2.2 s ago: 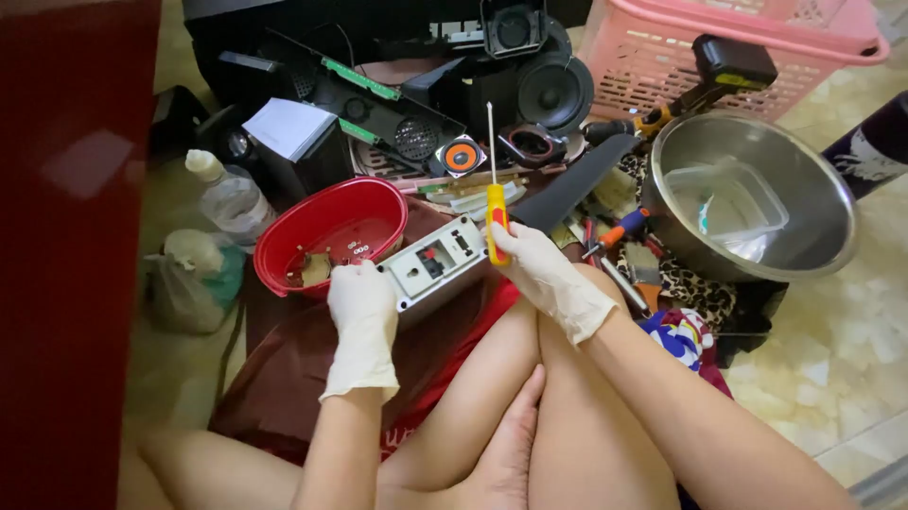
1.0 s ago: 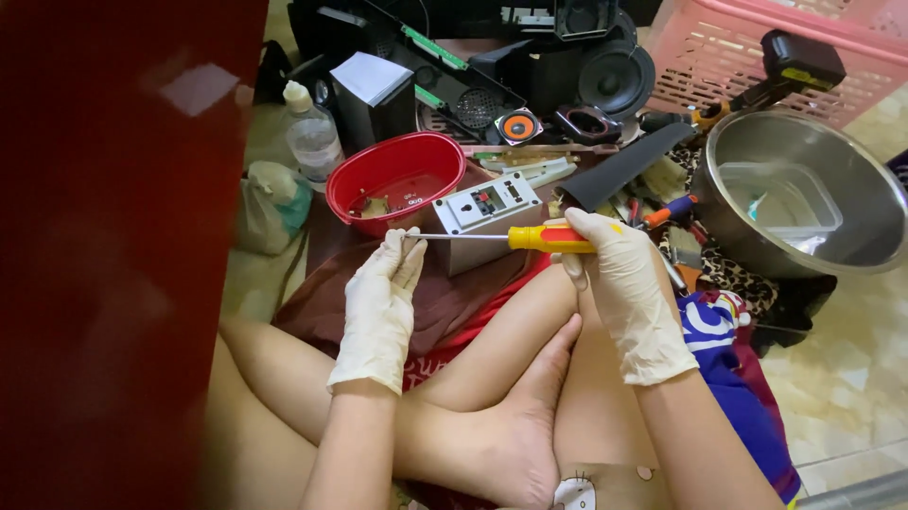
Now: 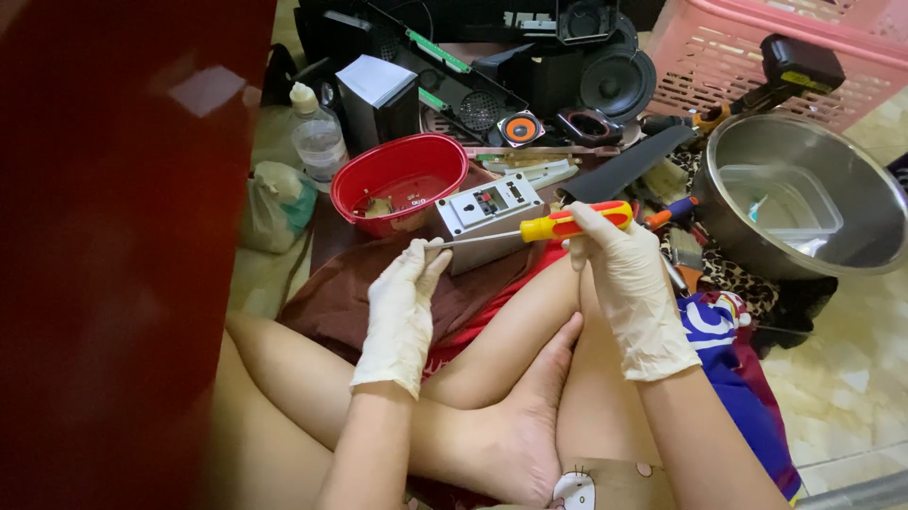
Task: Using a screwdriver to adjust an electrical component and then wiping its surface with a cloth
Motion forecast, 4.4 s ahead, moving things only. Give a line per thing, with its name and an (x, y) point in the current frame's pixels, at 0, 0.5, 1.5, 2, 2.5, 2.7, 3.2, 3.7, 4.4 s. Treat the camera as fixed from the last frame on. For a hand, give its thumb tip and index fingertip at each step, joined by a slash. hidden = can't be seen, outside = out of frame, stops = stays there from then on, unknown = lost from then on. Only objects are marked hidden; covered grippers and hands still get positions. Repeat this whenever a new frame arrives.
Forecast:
yellow and red screwdriver: (531, 231) (530, 229) (526, 180) (523, 179) (524, 176) (522, 176) (501, 180) (441, 207) (441, 207)
left hand: (415, 242)/(420, 238) (412, 243)/(426, 233) (338, 289)/(369, 283) (348, 284)/(377, 282) (348, 285)/(377, 282) (349, 284)/(377, 282) (350, 282)/(378, 280) (347, 284)/(375, 282) (475, 222)/(440, 194)
right hand: (574, 207)/(580, 218) (579, 195)/(581, 216) (552, 135)/(571, 154) (546, 132)/(567, 151) (549, 127)/(566, 150) (546, 129)/(563, 150) (508, 136)/(530, 154) (425, 194)/(446, 185) (410, 184)/(472, 179)

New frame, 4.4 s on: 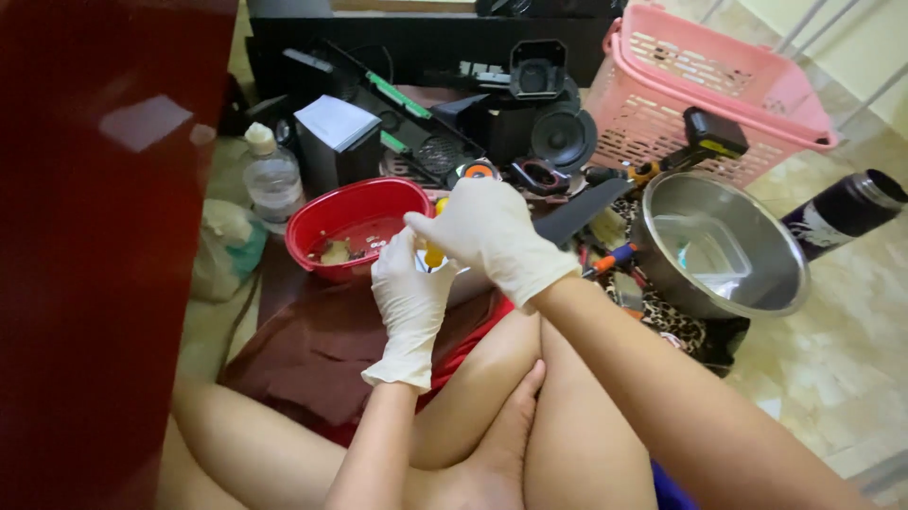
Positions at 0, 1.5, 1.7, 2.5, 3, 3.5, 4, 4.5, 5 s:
yellow and red screwdriver: (434, 251) (439, 252) (441, 251) (435, 255) (430, 265) (431, 262) (432, 265) (433, 270) (436, 272)
left hand: (461, 265)/(430, 238) (462, 268)/(445, 250) (457, 258)/(449, 248) (455, 266)/(432, 244) (447, 274)/(443, 255) (452, 269)/(438, 251) (455, 266)/(448, 250) (455, 273)/(452, 267) (456, 276)/(443, 271)
right hand: (408, 229)/(462, 226) (423, 234)/(463, 217) (437, 248)/(439, 202) (416, 229)/(463, 225) (428, 262)/(428, 233) (426, 253)/(431, 230) (430, 263)/(444, 229) (442, 259)/(456, 246) (420, 248)/(454, 245)

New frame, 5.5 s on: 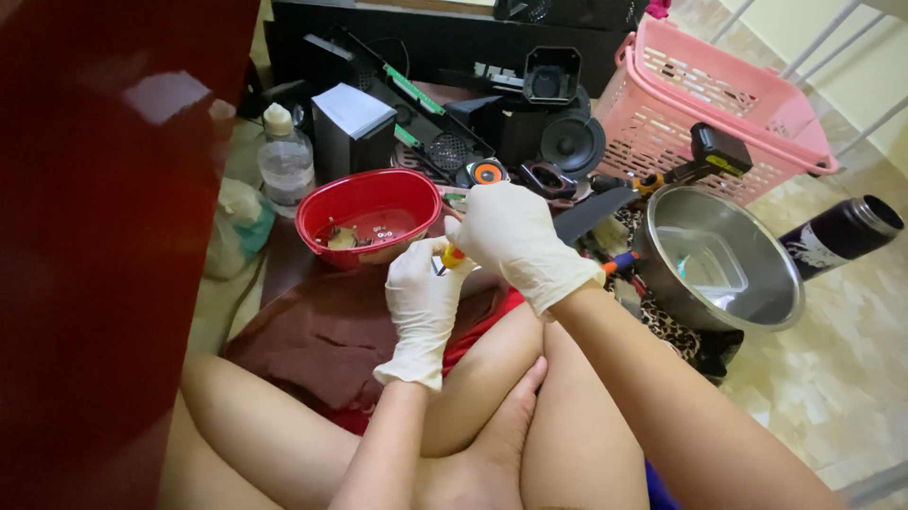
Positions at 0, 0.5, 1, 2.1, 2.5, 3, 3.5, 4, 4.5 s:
left hand: (474, 261)/(450, 249) (477, 258)/(457, 244) (463, 254)/(456, 260) (467, 245)/(465, 242) (425, 273)/(395, 239) (485, 297)/(449, 235) (471, 276)/(438, 239) stops
right hand: (453, 231)/(478, 225) (443, 229)/(465, 223) (442, 234)/(456, 225) (439, 226)/(470, 226) (441, 227)/(464, 225) (441, 228)/(463, 228) (438, 229)/(459, 226) (441, 227)/(458, 230) (448, 242)/(448, 235)

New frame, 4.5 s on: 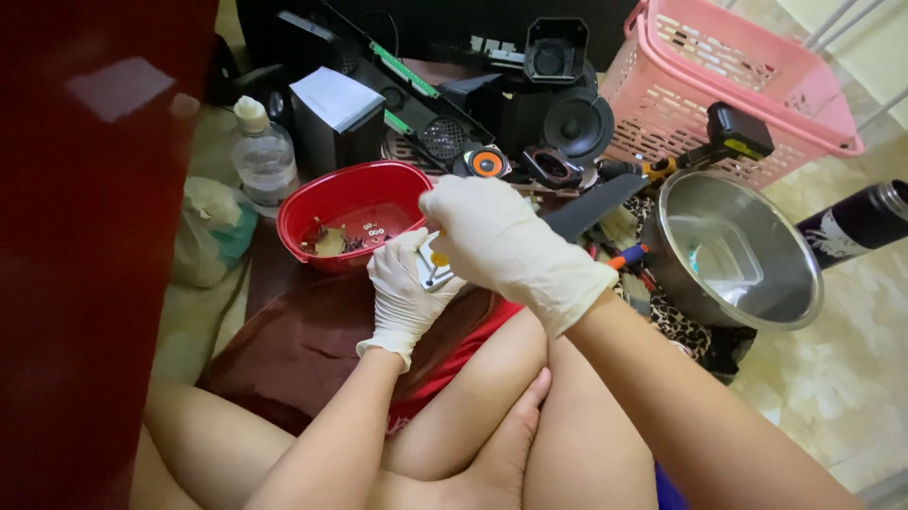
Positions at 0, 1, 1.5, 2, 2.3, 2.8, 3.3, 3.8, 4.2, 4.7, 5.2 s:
yellow and red screwdriver: (438, 258) (441, 258) (444, 259) (433, 260) (435, 260) (532, 204) (575, 245) (570, 253) (505, 218) stops
small silver speaker box: (441, 272) (449, 269) (453, 267) (445, 272) (446, 271) (475, 252) (501, 243) (463, 246) (442, 271) (545, 231) (565, 233)
left hand: (466, 273)/(428, 235) (471, 272)/(426, 233) (472, 273)/(426, 234) (470, 271)/(426, 231) (470, 271)/(423, 239) (477, 289)/(433, 227) (492, 289)/(458, 223) (397, 251)/(424, 285) (388, 284)/(414, 290) (328, 292)/(345, 292) (280, 308)/(321, 301)
right hand: (438, 241)/(438, 233) (447, 251)/(444, 222) (436, 212)/(477, 212) (429, 247)/(439, 230) (417, 237)/(453, 226) (552, 171)/(593, 223) (584, 254)/(603, 256) (553, 262)/(567, 245) (405, 322)/(465, 281) (577, 247)/(560, 238) (610, 253)/(571, 256)

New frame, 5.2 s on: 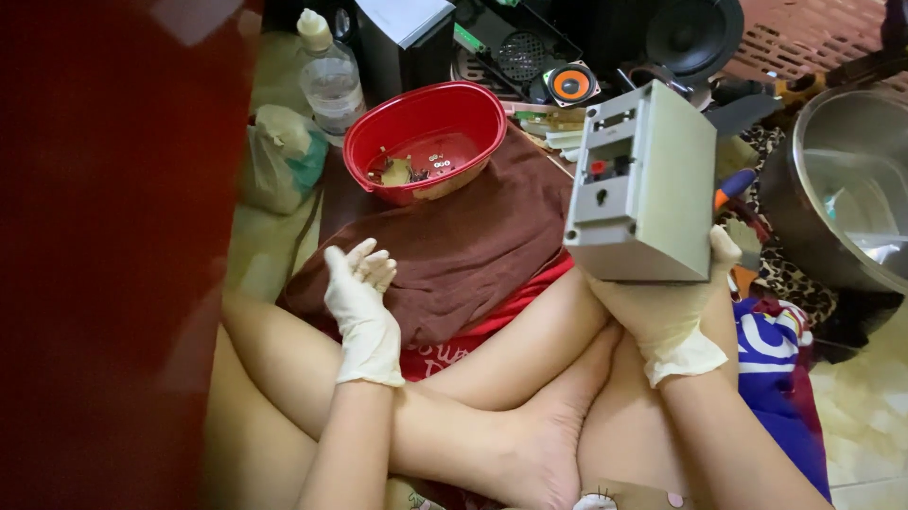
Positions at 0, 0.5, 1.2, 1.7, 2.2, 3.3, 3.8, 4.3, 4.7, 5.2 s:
small silver speaker box: (643, 188) (639, 185) (643, 177) (666, 186) (678, 180) (651, 162) (525, 171) (522, 166) (529, 192) (551, 167)
brown cloth: (447, 248) (447, 248) (469, 252) (472, 250) (471, 247) (386, 226) stops
left hand: (328, 248)/(370, 242) (457, 305)/(411, 271) (459, 335)/(410, 308) (442, 283)/(412, 304) (388, 252)/(371, 251) (467, 308)/(441, 288) (513, 236)/(523, 214) (508, 242)/(508, 249) (483, 240)/(503, 227) (464, 211)/(505, 205)
right hand: (708, 213)/(654, 211) (658, 206)/(617, 204) (592, 224)/(576, 219) (611, 227)/(594, 217) (624, 234)/(606, 219) (694, 204)/(665, 171) (527, 222)/(586, 139) (496, 215)/(569, 147) (504, 236)/(568, 185) (589, 204)/(587, 189)

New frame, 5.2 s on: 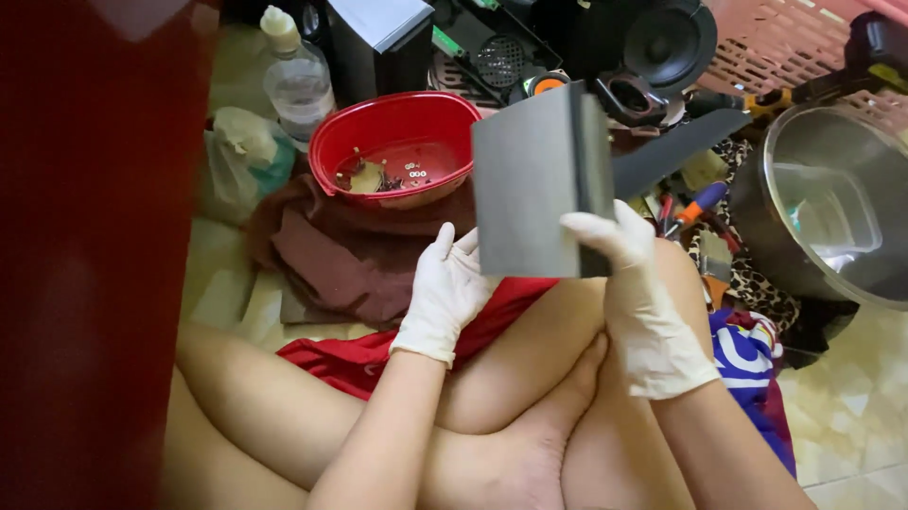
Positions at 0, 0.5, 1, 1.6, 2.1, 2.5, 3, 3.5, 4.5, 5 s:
yellow and red screwdriver: (587, 206) (587, 206) (587, 206) (611, 220) (638, 166) (557, 244) (529, 244) (492, 250) (404, 265) (387, 298)
small silver speaker box: (542, 184) (612, 182) (567, 208) (506, 261) (503, 248) (477, 256) (472, 259) (408, 284) (412, 273) (405, 268)
left hand: (445, 224)/(488, 219) (429, 114)/(465, 157) (538, 171)/(470, 146) (529, 281)/(474, 247) (509, 288)/(471, 190) (475, 287)/(427, 213) (464, 294)/(416, 219) (423, 269)/(418, 269) (423, 256)/(412, 233) (417, 271)/(405, 247)
right hand: (584, 225)/(579, 206) (676, 209)/(656, 189) (636, 232)/(609, 211) (606, 228)/(628, 212) (632, 201)/(629, 175) (566, 258)/(553, 238) (541, 248)/(542, 233) (385, 209)/(393, 248) (352, 224)/(439, 206) (385, 277)/(395, 255)

